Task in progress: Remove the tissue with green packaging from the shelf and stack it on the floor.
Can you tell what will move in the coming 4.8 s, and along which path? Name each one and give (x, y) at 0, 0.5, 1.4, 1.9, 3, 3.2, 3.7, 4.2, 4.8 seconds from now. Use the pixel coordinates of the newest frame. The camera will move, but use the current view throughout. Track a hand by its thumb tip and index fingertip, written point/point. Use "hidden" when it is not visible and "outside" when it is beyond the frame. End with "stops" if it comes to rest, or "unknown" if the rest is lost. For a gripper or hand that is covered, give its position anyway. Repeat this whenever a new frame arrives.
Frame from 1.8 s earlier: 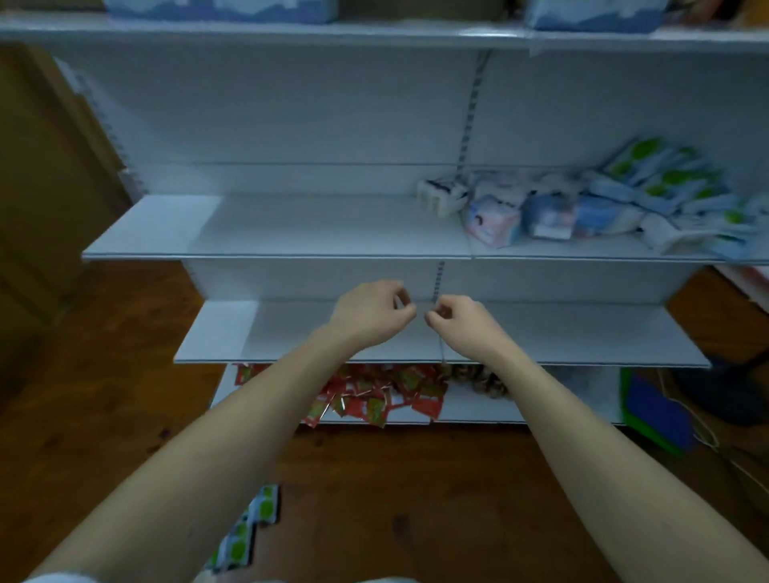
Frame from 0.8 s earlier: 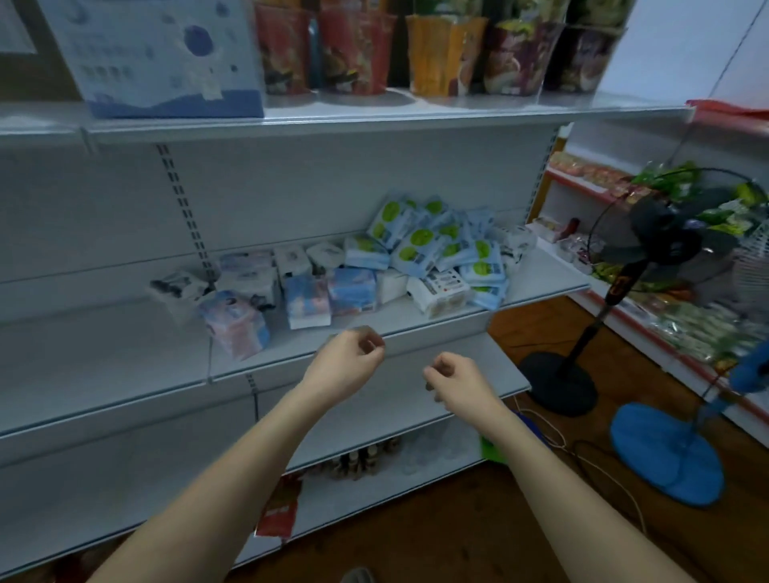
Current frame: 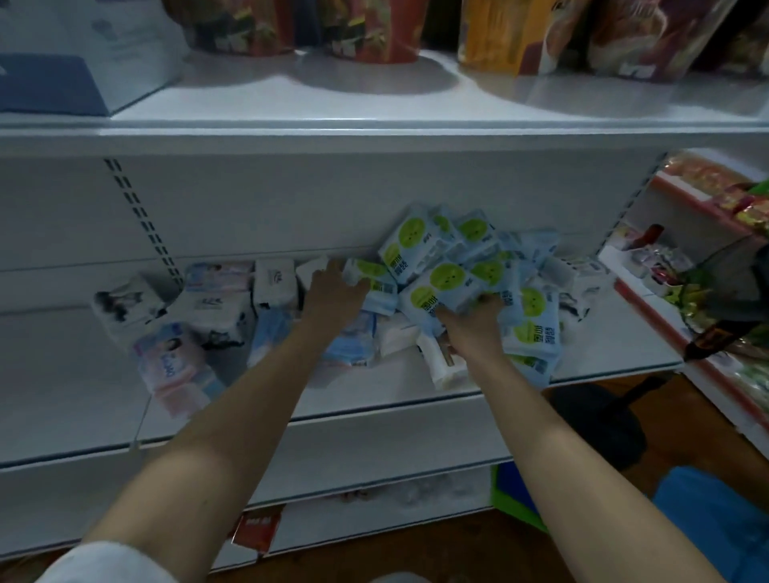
light blue tissue pack with green circles: (373, 286) (358, 276) outside outside outside outside outside outside outside
light blue tissue pack with green circles: (437, 292) (445, 281) outside outside outside outside outside outside outside
left hand: (365, 278)/(341, 267) (354, 273)/(333, 242) outside unknown
right hand: (434, 304)/(465, 296) (459, 302)/(460, 292) outside/(121, 562) outside outside outside outside outside outside

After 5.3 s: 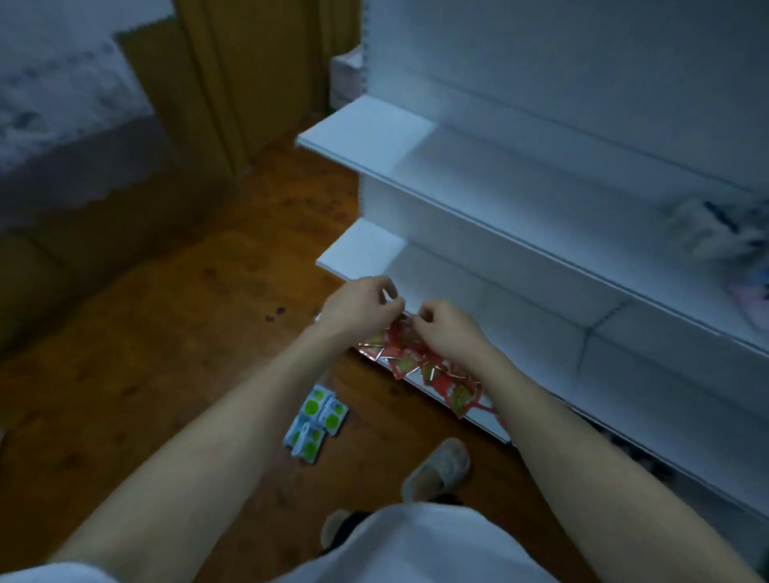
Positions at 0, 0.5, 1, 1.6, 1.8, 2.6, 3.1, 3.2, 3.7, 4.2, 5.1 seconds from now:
light blue tissue pack with green circles: hidden outside outside outside outside outside outside outside outside outside (371, 494)
light blue tissue pack with green circles: hidden outside outside outside outside outside outside outside outside outside (417, 436)
left hand: (404, 296)/(395, 297) (754, 378)/(724, 370) outside outside outside outside outside outside outside outside (380, 510)/(367, 519)
right hand: (412, 316)/(424, 332) (761, 393)/outside outside outside outside outside outside outside outside outside (428, 435)/(420, 420)

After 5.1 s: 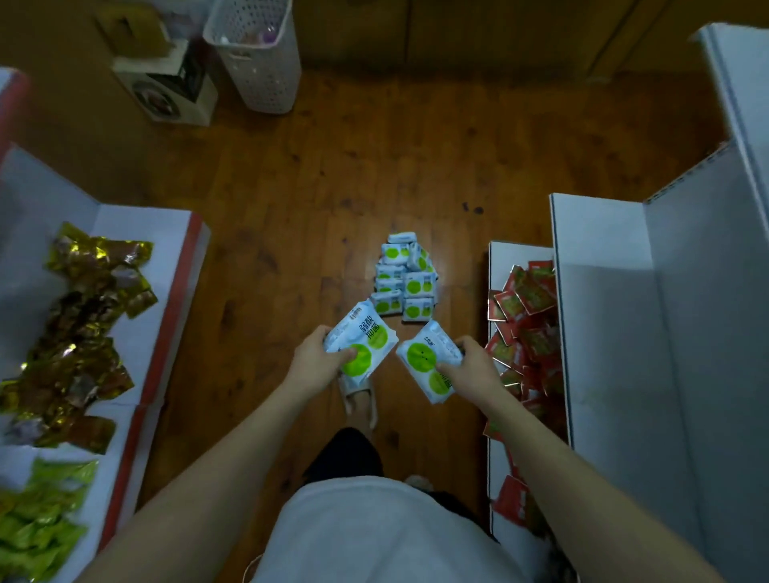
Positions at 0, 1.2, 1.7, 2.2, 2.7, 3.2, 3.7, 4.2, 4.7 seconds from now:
light blue tissue pack with green circles: (362, 341) (391, 280) stops
light blue tissue pack with green circles: (431, 361) (421, 289) stops
left hand: (354, 353)/(342, 345) (390, 293)/(379, 293) (405, 277)/(397, 276) (424, 243)/(420, 243) (552, 296)/(551, 286) outside unknown
right hand: (438, 367)/(447, 352) (418, 311)/(418, 303) (424, 278)/(426, 282) (445, 255)/(449, 264) (548, 321)/(545, 350) outside unknown

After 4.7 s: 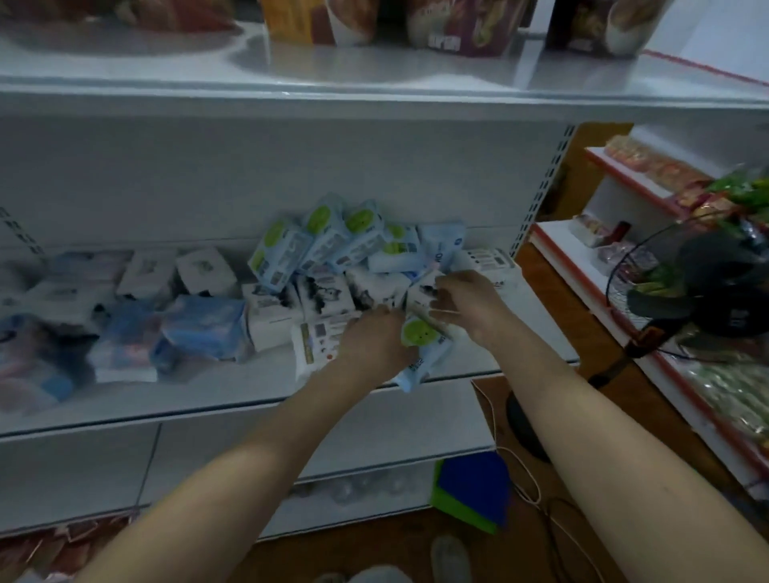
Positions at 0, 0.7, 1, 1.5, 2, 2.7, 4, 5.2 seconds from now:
light blue tissue pack with green circles: (421, 344) (419, 336) (400, 302) (333, 322) outside outside outside outside
light blue tissue pack with green circles: (398, 257) (398, 257) (425, 253) (392, 265) outside outside outside outside
left hand: (412, 343)/(399, 324) (443, 360)/(406, 315) (433, 326)/(388, 279) (385, 321)/(302, 310) outside outside outside outside
right hand: (437, 280)/(437, 282) (406, 250)/(416, 255) (437, 241)/(437, 247) (407, 263)/(406, 259) outside outside outside outside

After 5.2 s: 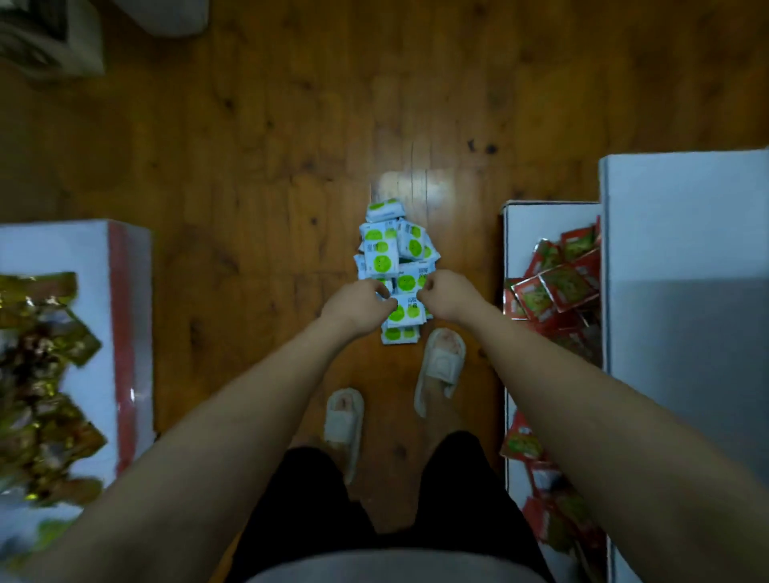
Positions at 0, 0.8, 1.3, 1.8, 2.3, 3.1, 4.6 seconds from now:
left hand: (395, 298)/(387, 297) outside unknown
right hand: (420, 292)/(431, 302) outside unknown

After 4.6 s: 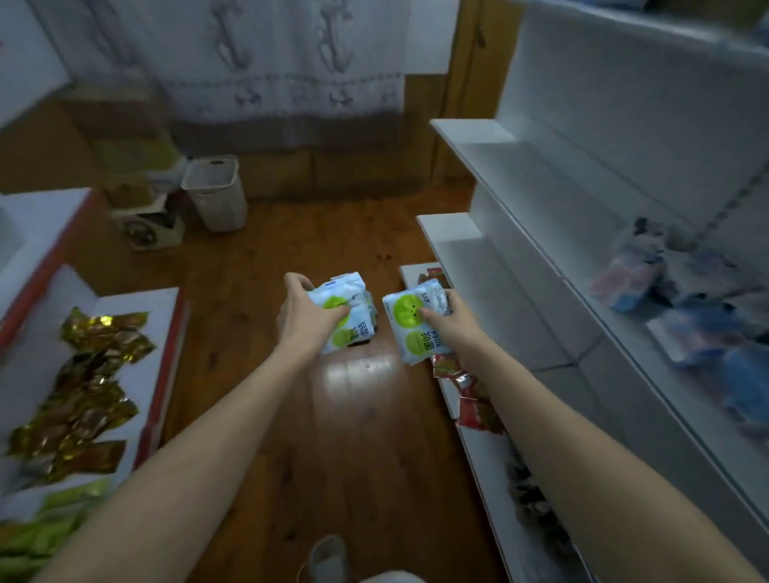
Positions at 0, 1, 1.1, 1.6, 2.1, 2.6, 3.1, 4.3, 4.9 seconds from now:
light blue tissue pack with green circles: (341, 311) (296, 281) (299, 274) (295, 279) (312, 314) (333, 334) (330, 322) hidden hidden
light blue tissue pack with green circles: (418, 321) (351, 290) (355, 282) (342, 283) (351, 308) (353, 312) (353, 312) hidden hidden
left hand: (347, 308)/(312, 288) (293, 271)/(278, 262) (296, 267)/(281, 259) (291, 266)/(286, 266) (309, 304)/(304, 303) (326, 327)/(323, 323) (327, 312)/(322, 308) (382, 160)/(379, 165) (500, 212)/(498, 221)
right hand: (422, 311)/(428, 303) (344, 264)/(354, 264) (348, 257)/(357, 255) (337, 261)/(342, 264) (346, 291)/(351, 292) (353, 305)/(355, 308) (357, 298)/(360, 301) (392, 171)/(391, 174) (505, 229)/(496, 244)

